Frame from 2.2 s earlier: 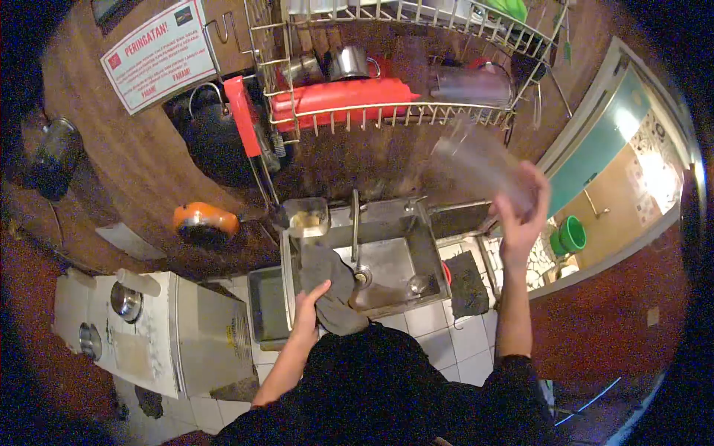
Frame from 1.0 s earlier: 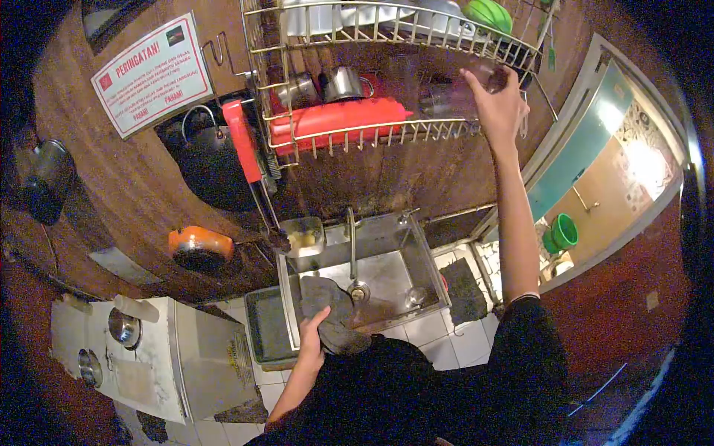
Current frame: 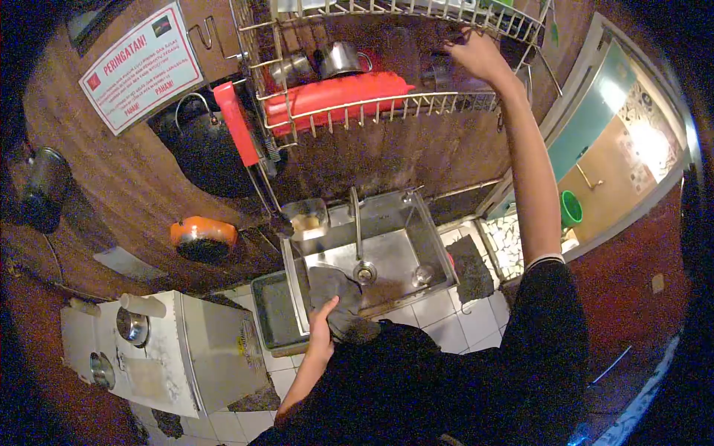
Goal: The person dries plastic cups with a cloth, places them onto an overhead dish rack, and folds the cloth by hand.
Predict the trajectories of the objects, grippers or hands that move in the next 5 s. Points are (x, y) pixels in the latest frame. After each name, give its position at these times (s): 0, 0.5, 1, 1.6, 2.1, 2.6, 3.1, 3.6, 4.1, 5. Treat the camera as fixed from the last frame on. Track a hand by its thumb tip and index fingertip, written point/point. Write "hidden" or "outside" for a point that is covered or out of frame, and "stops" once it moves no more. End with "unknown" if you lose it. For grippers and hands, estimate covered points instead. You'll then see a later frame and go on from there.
translucent plastic cup: (423, 274) (423, 274) (422, 269) (410, 257) (406, 250) (408, 241) (383, 264) (396, 250) (402, 245) (398, 266)
gray and yellow cloth: (340, 303) (332, 308) (326, 322) (333, 338) (335, 337) (329, 338) (325, 337) (323, 330) (322, 327) (370, 287)
left hand: (336, 299)/(341, 296) (317, 302)/(326, 298) (313, 315)/(318, 313) (319, 333)/(324, 330) (322, 333)/(326, 328) (315, 334)/(319, 330) (313, 335)/(316, 330) (313, 329)/(310, 324) (316, 324)/(305, 319) (366, 287)/(375, 288)
right hand: (442, 45)/(455, 40) (474, 130)/(487, 108) (413, 272)/(417, 264) (413, 258)/(411, 250) (400, 264)/(401, 257) (401, 255)/(414, 240) (386, 260)/(376, 265) (395, 258)/(390, 255) (398, 258)/(399, 247) (385, 288)/(398, 260)

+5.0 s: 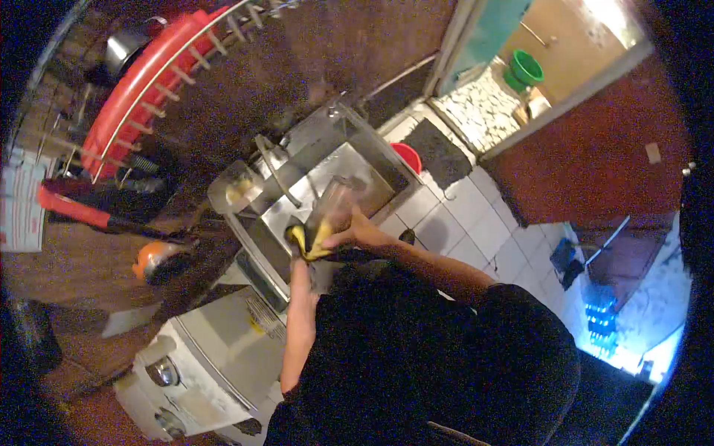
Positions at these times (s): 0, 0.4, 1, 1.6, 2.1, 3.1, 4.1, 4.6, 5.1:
translucent plastic cup: (332, 209) (338, 195) (290, 218) (308, 224) (300, 224) (303, 225) (286, 310) (354, 342) (334, 286)
gray and yellow cloth: (314, 242) (330, 253) (314, 262) (306, 266) (308, 248) (304, 255) (308, 320) (374, 324) (391, 307)
left hand: (308, 246)/(321, 240) (297, 246)/(307, 234) (275, 243)/(292, 232) (276, 257)/(300, 250) (345, 254)/(330, 237) (324, 264)/(310, 251) (329, 315)/(315, 306) (345, 356)/(344, 343) (371, 296)/(339, 312)
right hand: (327, 241)/(333, 199) (327, 226)/(328, 198) (332, 218)/(324, 211) (311, 205)/(314, 195) (303, 201)/(286, 217) (295, 214)/(292, 212) (274, 308)/(266, 302) (383, 349)/(351, 347) (362, 281)/(360, 276)

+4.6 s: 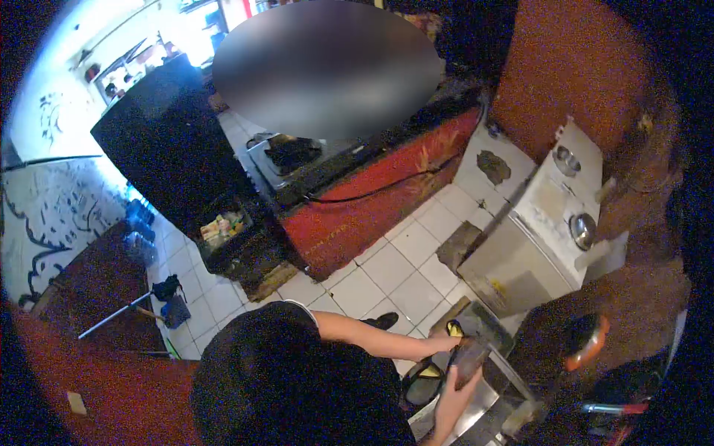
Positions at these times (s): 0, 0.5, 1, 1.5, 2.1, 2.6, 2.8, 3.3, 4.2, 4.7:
translucent plastic cup: (469, 360) (479, 401) (480, 408) (469, 441) outside outside outside outside outside (510, 417)
gray and yellow cloth: (442, 366) (436, 393) (442, 392) (480, 423) (445, 445) outside outside outside (484, 418) (515, 387)
left hand: (472, 340)/(465, 343) (459, 408)/(482, 388) (459, 412)/(461, 407) (464, 432)/(486, 421) outside outside outside outside (497, 411)/(500, 412) (530, 382)/(535, 381)
right hand: (456, 369)/(477, 363) (447, 398)/(447, 399) (445, 417)/(491, 403) outside outside outside outside outside outside (502, 424)/(515, 426)

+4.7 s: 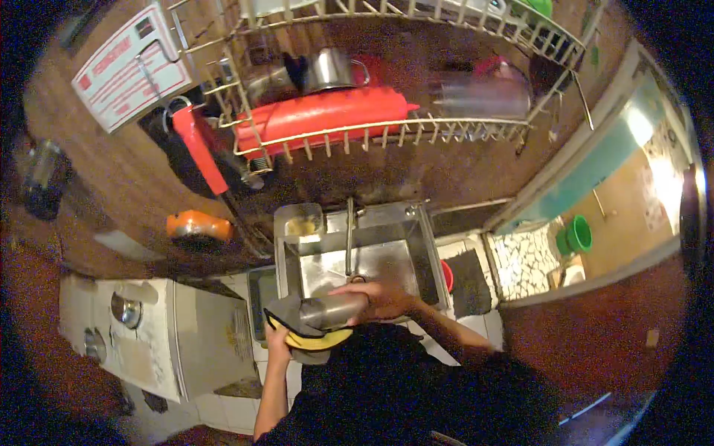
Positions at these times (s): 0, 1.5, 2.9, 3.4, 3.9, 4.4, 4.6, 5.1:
translucent plastic cup: (332, 309) (395, 150) (371, 92) (363, 87) hidden hidden hidden hidden
gray and yellow cloth: (306, 329) (271, 333) (279, 339) (271, 340) (275, 340) (253, 335) (239, 344) (231, 331)
left hand: (289, 324)/(280, 308) (271, 336)/(252, 318) (252, 335)/(262, 323) (242, 338)/(257, 325) (245, 338)/(257, 325) (233, 350)/(235, 344) (207, 362)/(212, 350) (212, 361)/(212, 356)
right hand: (352, 325)/(336, 296) (415, 207)/(441, 133) (342, 86)/(349, 49) (351, 87)/(354, 59) (301, 264)/(287, 253) (263, 314)/(260, 305) (250, 311)/(252, 308) (265, 309)/(260, 298)

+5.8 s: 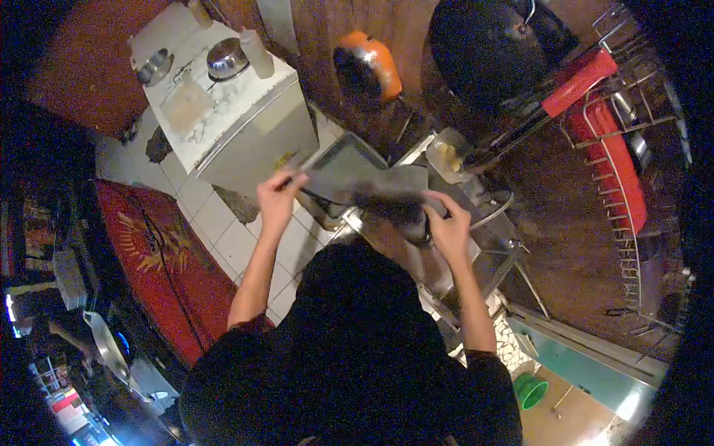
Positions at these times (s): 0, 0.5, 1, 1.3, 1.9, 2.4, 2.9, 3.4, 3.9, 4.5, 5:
gray and yellow cloth: (366, 193) (357, 203) (369, 193) (379, 197) (382, 192) (383, 187) (384, 186) (387, 187) (393, 183) (397, 181) (392, 188)
left hand: (306, 183)/(303, 177) (290, 167)/(294, 158) (309, 180)/(305, 182) (304, 176)/(302, 172) (307, 165)/(303, 163) (309, 161)/(308, 159) (314, 161)/(311, 151) (319, 163)/(305, 143) (324, 159)/(320, 131) (322, 157)/(323, 141) (325, 159)/(318, 154)
right hand: (432, 210)/(434, 198) (436, 186)/(442, 189) (440, 191)/(441, 187) (457, 197)/(457, 196) (464, 197)/(465, 200) (462, 197)/(468, 197) (471, 196)/(470, 201) (465, 204)/(471, 194) (472, 199)/(475, 195) (472, 204)/(478, 193) (476, 201)/(475, 200)

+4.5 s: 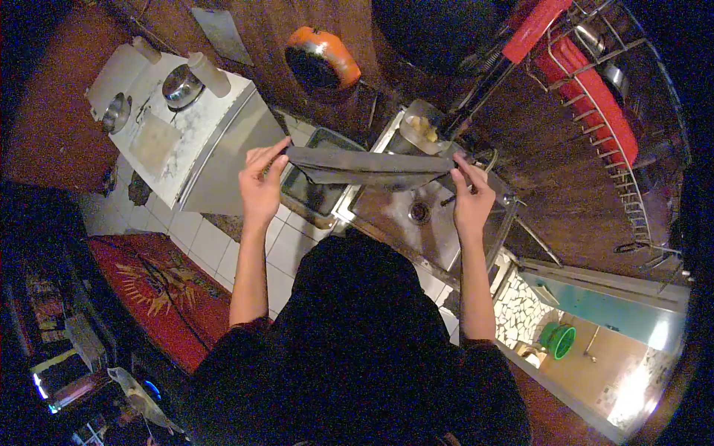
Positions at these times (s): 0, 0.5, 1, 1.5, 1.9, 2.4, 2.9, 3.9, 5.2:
gray and yellow cloth: (371, 167) (368, 175) (332, 289) (320, 272) (342, 204) (355, 193) (368, 190) (378, 255) (377, 180)
left hand: (291, 161)/(288, 145) (294, 163)/(286, 159) (257, 216)/(278, 198) (254, 270)/(274, 256) (263, 188)/(291, 190) (298, 194)/(300, 184) (298, 185)/(290, 171) (316, 246)/(322, 233) (355, 164)/(371, 157)
right hand: (455, 172)/(458, 159) (458, 168)/(457, 167) (451, 257)/(431, 258) (389, 286)/(378, 242) (406, 188)/(402, 190) (427, 188)/(419, 184) (435, 206)/(453, 187) (435, 279)/(436, 259) (398, 225)/(390, 203)

